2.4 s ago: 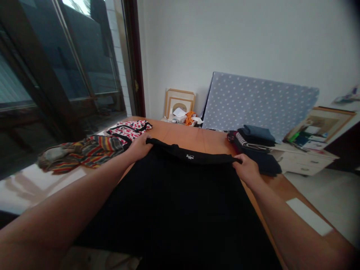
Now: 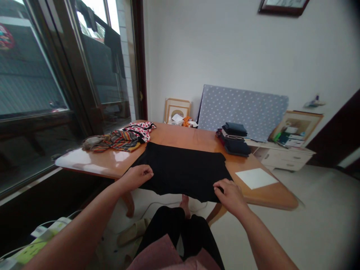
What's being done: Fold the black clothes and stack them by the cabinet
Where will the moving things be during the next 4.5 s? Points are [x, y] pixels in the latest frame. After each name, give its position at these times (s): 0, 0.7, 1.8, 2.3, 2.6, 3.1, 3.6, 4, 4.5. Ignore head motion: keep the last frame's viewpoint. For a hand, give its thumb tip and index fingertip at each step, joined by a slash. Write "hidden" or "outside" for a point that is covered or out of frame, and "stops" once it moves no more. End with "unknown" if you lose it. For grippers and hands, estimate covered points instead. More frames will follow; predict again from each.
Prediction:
black trousers: [183, 173] [184, 170] [185, 160] [184, 157] [181, 158] stops
left hand: [152, 174]/[152, 176] [146, 144]/[147, 143] [158, 140]/[157, 140] [162, 138]/[161, 137] [161, 142]/[159, 139] [159, 147]/[158, 142] [152, 160]/[157, 157] [152, 161]/[152, 156] [138, 174]/[140, 171]
right hand: [217, 188]/[215, 187] [225, 154]/[224, 156] [218, 149]/[219, 149] [209, 144]/[210, 143] [208, 150]/[212, 147] [215, 148]/[218, 148] [220, 163]/[225, 159] [223, 173]/[227, 168] [225, 179]/[227, 173]

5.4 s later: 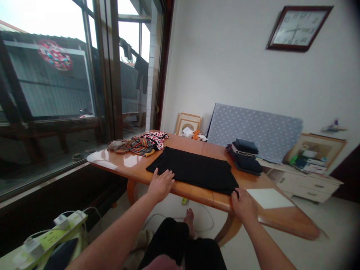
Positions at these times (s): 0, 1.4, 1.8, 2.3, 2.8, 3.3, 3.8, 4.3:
right hand: [235, 193]/[236, 189] [225, 189]/[227, 184] [228, 193]/[231, 188] [228, 194]/[231, 188] [229, 193]/[231, 188] [227, 196]/[230, 189] [227, 198]/[230, 191] [228, 200]/[229, 193]

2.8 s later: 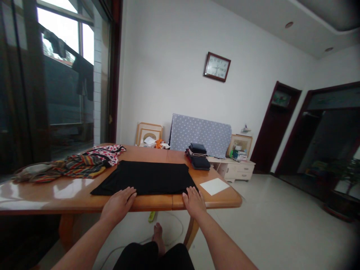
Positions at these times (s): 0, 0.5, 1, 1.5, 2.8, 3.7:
left hand: [135, 196]/[137, 191] [135, 196]/[137, 192] [134, 198]/[136, 194] [134, 198]/[136, 195] [116, 195]/[113, 192] [192, 189]/[190, 180]
right hand: [185, 194]/[187, 189] [184, 196]/[187, 190] [185, 199]/[188, 191] [185, 201]/[187, 193] [185, 197]/[187, 191] [192, 179]/[193, 182]

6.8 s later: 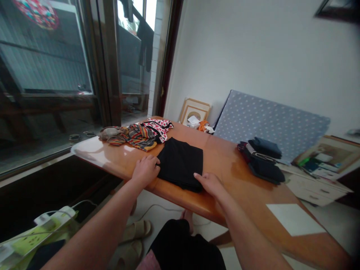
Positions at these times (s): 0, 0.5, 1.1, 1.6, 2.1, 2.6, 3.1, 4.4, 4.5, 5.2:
black trousers: [180, 164] [202, 173] [221, 184] [222, 182] [216, 181] stops
left hand: [157, 167]/[159, 164] [185, 184]/[187, 184] [184, 162]/[185, 159] [181, 156]/[183, 151] [180, 156]/[182, 153] [183, 158]/[186, 158] [185, 160]/[186, 158] [187, 161]/[190, 157] [187, 161]/[191, 157] [195, 168]/[196, 167]
right hand: [197, 177]/[204, 185] [229, 179]/[229, 181] [242, 184]/[240, 182] [195, 166]/[200, 166] [198, 160]/[200, 162] [196, 162]/[197, 163] [197, 161]/[198, 163] [200, 162]/[202, 163] [200, 161]/[203, 162] [205, 158]/[203, 155]

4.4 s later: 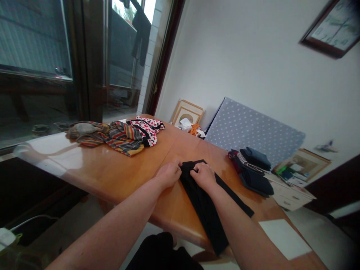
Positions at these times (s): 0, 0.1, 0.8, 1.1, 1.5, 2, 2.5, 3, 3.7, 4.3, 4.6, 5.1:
black trousers: [210, 198] [210, 198] [210, 199] [211, 199] [211, 198] [213, 196] [213, 197] [216, 200] [217, 199] [219, 202] stops
left hand: [178, 171]/[182, 167] [178, 171]/[183, 167] [187, 180]/[188, 179] [186, 175]/[182, 177] [170, 162]/[173, 160] [178, 171]/[183, 168] [182, 172]/[182, 169] [190, 176]/[188, 172] [191, 180]/[187, 173] [193, 176]/[188, 173] [203, 173]/[201, 171] [205, 175]/[200, 169]
right hand: [193, 172]/[195, 173] [193, 172]/[196, 173] [199, 169]/[197, 165] [196, 171]/[193, 170] [195, 176]/[190, 174] [198, 190]/[203, 197] [210, 222]/[210, 223] [234, 232]/[234, 236] [221, 257]/[221, 241] [239, 239]/[235, 239] [239, 202]/[235, 192] [232, 207]/[235, 196]

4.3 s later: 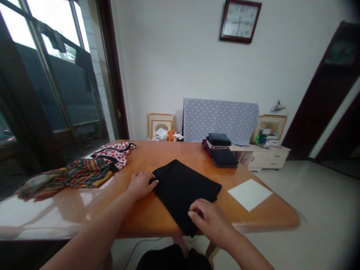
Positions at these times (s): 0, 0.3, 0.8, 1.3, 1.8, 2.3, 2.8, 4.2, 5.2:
left hand: [157, 180]/[155, 180] [167, 173]/[168, 172] [171, 174]/[169, 171] [185, 166]/[183, 161] [184, 166]/[180, 160] [171, 175]/[168, 170] [170, 181]/[165, 173] [169, 182]/[165, 173] [172, 205]/[172, 192]
right hand: [192, 214]/[192, 216] [194, 184]/[194, 178] [198, 191]/[203, 180] [199, 186]/[204, 177] [199, 186]/[204, 177] unknown

